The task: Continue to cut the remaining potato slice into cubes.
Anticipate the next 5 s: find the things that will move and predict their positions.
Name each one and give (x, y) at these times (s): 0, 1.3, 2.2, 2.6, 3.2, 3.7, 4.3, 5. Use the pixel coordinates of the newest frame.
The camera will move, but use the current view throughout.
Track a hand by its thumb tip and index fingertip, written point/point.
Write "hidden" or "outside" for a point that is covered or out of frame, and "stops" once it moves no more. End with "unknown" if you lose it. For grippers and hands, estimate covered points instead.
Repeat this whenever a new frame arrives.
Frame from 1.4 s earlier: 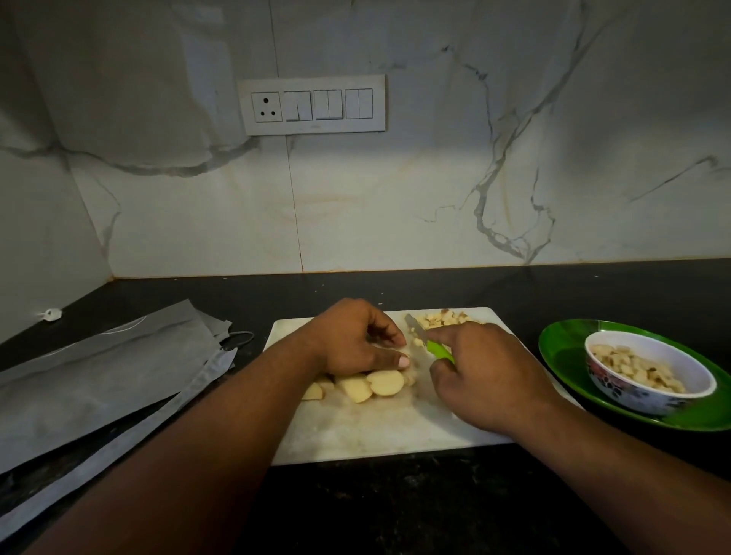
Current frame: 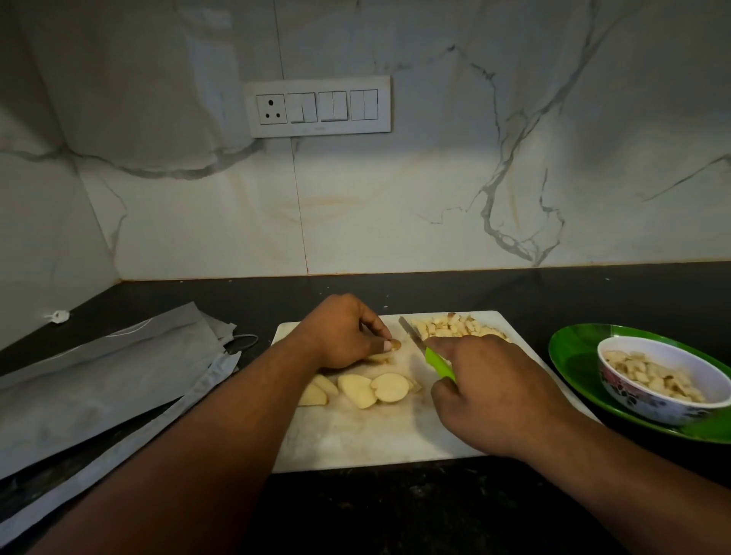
green-handled knife: (426, 351) (425, 353) (422, 350) (413, 363) (432, 358) (423, 356) (412, 373) (407, 391)
small potato end piece: (392, 344) (393, 341) (392, 339) (400, 339) hidden hidden (413, 341) hidden
potato wedge with skin: hidden hidden hidden hidden (345, 344) (349, 345) (357, 338) (353, 309)
heart-shaped potato slice: (391, 387) (391, 387) (391, 387) (391, 387) (391, 387) (391, 387) (391, 387) (354, 414)
oblong potato slice: (358, 390) (358, 390) (358, 390) (358, 390) (358, 390) (358, 390) (358, 390) (336, 393)
left hand: (390, 343)/(392, 337) (385, 339)/(385, 341) (375, 334)/(387, 332) (364, 327)/(369, 307) (318, 297)/(341, 295) (343, 348)/(350, 332) (358, 335)/(363, 325) (350, 296)/(365, 276)
right hand: (430, 365)/(411, 316) (433, 360)/(406, 319) (426, 362)/(404, 323) (426, 382)/(413, 362) (436, 373)/(417, 332) (428, 376)/(403, 325) (416, 394)/(390, 335) (399, 411)/(378, 338)

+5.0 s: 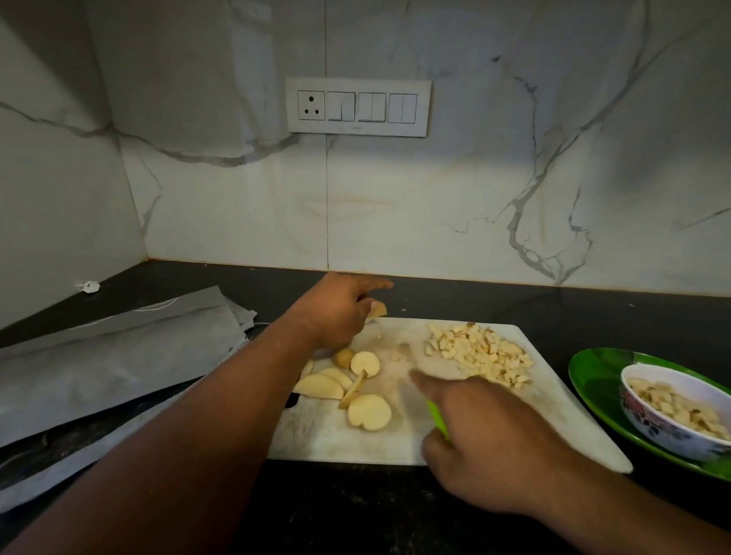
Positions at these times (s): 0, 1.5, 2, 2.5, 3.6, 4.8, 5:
green-handled knife: (426, 395) (451, 363) (447, 347) (440, 350) (445, 361) (442, 344) (431, 354)
potato wedge with skin: (375, 309) (401, 346) (402, 347) (412, 347) stops
left hand: (373, 295)/(388, 278) (399, 349)/(406, 330) (391, 346)/(395, 339) (406, 346)/(409, 340) (408, 347)/(408, 343) (402, 347)/(404, 344) (399, 344)/(405, 343)
right hand: (417, 414)/(402, 339) (443, 385)/(439, 349) (459, 353)/(444, 325) (444, 356)/(433, 318) (451, 359)/(448, 351) (450, 356)/(440, 323) (437, 366)/(429, 336)

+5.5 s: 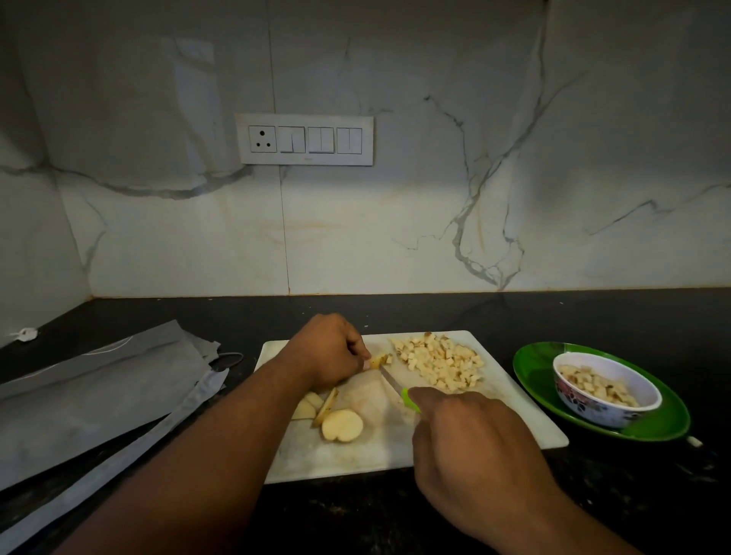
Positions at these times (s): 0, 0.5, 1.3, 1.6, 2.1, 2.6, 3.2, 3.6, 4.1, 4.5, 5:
green-handled knife: (403, 394) (390, 381) (393, 403) (380, 367) (390, 381) (390, 393) (395, 375) (396, 373) (390, 370) (384, 387) (369, 373)
potato wedge with skin: (379, 360) (373, 362) (373, 362) (370, 364) (367, 363) (368, 363) (366, 363) (366, 362) (366, 363) (363, 363) hidden
right hand: (411, 411)/(399, 385) (401, 398)/(388, 371) (402, 426)/(390, 376) (390, 385)/(380, 350) (400, 395)/(389, 352) (404, 412)/(388, 379) (405, 384)/(400, 360) (411, 377)/(401, 361) (398, 379)/(392, 346) (399, 416)/(386, 370) (378, 390)/(371, 365)

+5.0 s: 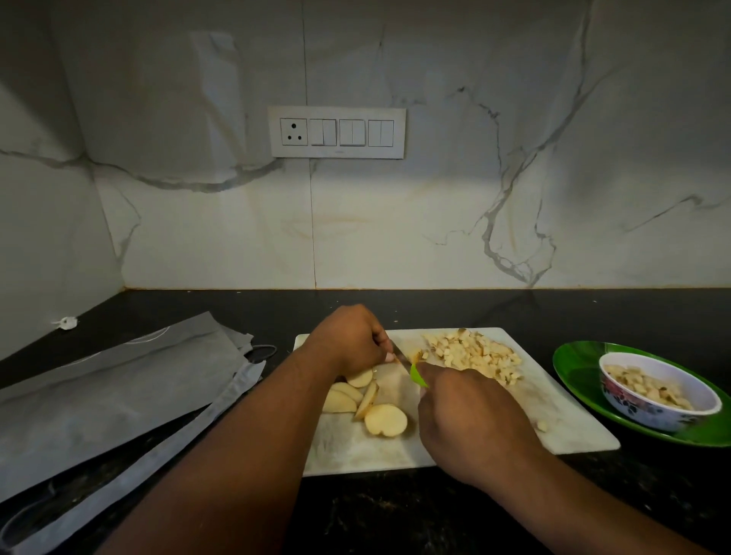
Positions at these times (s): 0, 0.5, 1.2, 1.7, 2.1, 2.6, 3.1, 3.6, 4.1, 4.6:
green-handled knife: (411, 368) (437, 327) (451, 314) (450, 317) (448, 323) (447, 324) (448, 324) (443, 329) (440, 331) (445, 328)
left hand: (389, 355)/(391, 352) (421, 368)/(408, 339) (431, 376)/(415, 347) (426, 372)/(408, 370) (422, 369)/(411, 371) (412, 358)/(414, 347) (420, 360)/(413, 329) (418, 361)/(403, 350) (417, 362)/(396, 356) (425, 365)/(427, 343)
right hand: (422, 386)/(412, 361) (456, 343)/(448, 343) (471, 327)/(453, 315) (469, 328)/(450, 316) (468, 332)/(448, 323) (467, 334)/(448, 319) (467, 332)/(448, 327) (461, 336)/(444, 323) (460, 338)/(441, 324) (466, 338)/(447, 328)

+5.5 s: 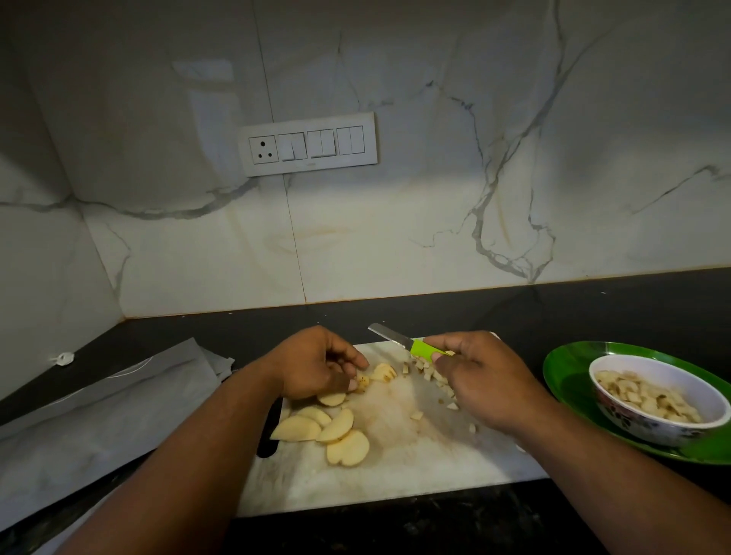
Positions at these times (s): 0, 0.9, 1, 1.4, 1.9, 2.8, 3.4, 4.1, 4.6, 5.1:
green-handled knife: (412, 346) (411, 350) (410, 351) (411, 349) (419, 348) (395, 377) (394, 383) (414, 437) (388, 388) (409, 439)
left hand: (352, 386)/(366, 370) (370, 381)/(375, 374) (373, 381)/(379, 375) (384, 395)/(403, 369) (398, 384)/(395, 356) (392, 380)/(391, 376) (392, 381)/(384, 376) (395, 384)/(386, 377) (386, 382)/(382, 380) (385, 381)/(381, 378)
right hand: (436, 353)/(413, 351) (434, 356)/(417, 339) (435, 356)/(418, 339) (435, 354)/(416, 341) (435, 356)/(421, 345) (404, 396)/(392, 357) (411, 411)/(395, 353) (433, 487)/(408, 396) (402, 410)/(390, 356) (419, 487)/(402, 397)

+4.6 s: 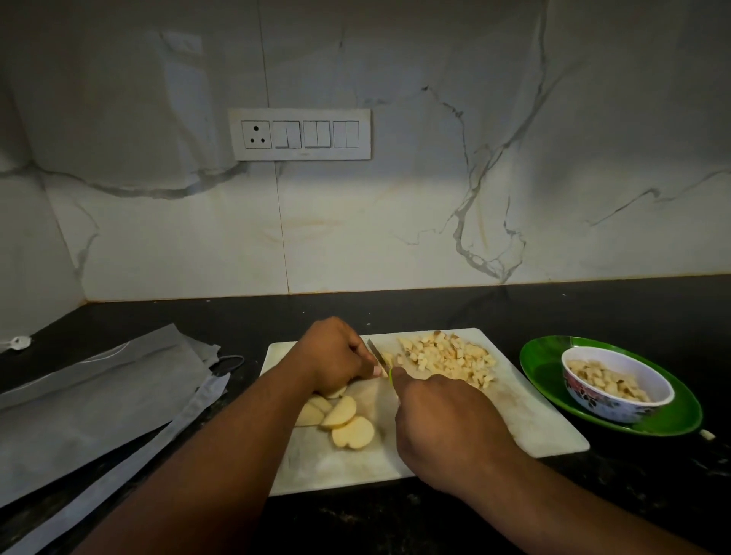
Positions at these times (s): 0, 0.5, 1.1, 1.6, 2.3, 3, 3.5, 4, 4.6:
green-handled knife: (388, 373) (413, 418) (385, 372) (408, 413) (410, 387) (413, 379) (406, 378) (400, 379) (414, 413)
small round potato slice: (335, 390) (335, 390) (335, 390) (335, 390) (335, 390) (350, 360) (373, 364) stops
left hand: (379, 370)/(376, 367) (377, 369)/(374, 366) (372, 368)/(373, 363) (373, 365)/(375, 364) (324, 320)/(325, 337) (355, 366)/(350, 353) (377, 371)/(376, 353) (374, 374)/(372, 366) (376, 370)/(373, 366)
right hand: (402, 393)/(389, 343) (423, 461)/(405, 380) (397, 399)/(385, 340) (419, 449)/(401, 373) (417, 413)/(411, 354) (422, 397)/(414, 361) (414, 394)/(408, 342) (409, 398)/(401, 345) (421, 450)/(412, 373)

